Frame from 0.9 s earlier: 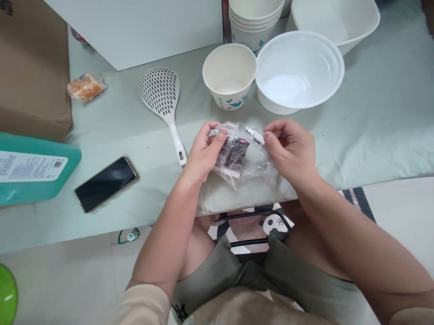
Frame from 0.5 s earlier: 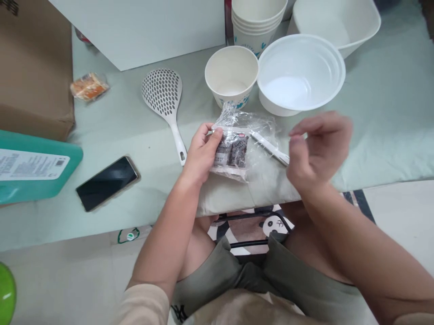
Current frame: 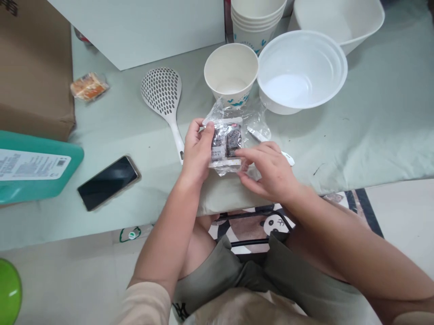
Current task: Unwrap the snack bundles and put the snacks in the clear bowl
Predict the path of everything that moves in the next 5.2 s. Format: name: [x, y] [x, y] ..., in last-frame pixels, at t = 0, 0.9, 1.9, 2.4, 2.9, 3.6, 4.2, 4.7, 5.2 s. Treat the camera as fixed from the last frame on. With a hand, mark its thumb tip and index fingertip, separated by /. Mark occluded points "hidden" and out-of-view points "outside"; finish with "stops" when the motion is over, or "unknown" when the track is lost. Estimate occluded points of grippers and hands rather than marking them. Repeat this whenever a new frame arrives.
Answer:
dark snack packet: [226, 143] [202, 134] [243, 152] [241, 151] [244, 153] [239, 156] [240, 160] [237, 156] [271, 141]
clear plastic wrap: [235, 128] [220, 148] [244, 172] [244, 154] [245, 172] [232, 166] [227, 169] [223, 148] [223, 153]
left hand: [216, 116]/[209, 129] [178, 107]/[180, 124] [238, 151]/[235, 155] [215, 143]/[213, 147] [227, 164]/[241, 164] [205, 160]/[209, 176] [215, 140]/[214, 145] [200, 124]/[199, 137] [190, 123]/[191, 135]
right hand: [242, 167]/[232, 156] [257, 151]/[257, 155] [242, 154]/[250, 150] [244, 152]/[250, 150] [245, 153]/[251, 150] [249, 156]/[249, 152] [242, 155]/[243, 155] [244, 153]/[241, 150] [279, 136]/[280, 125]

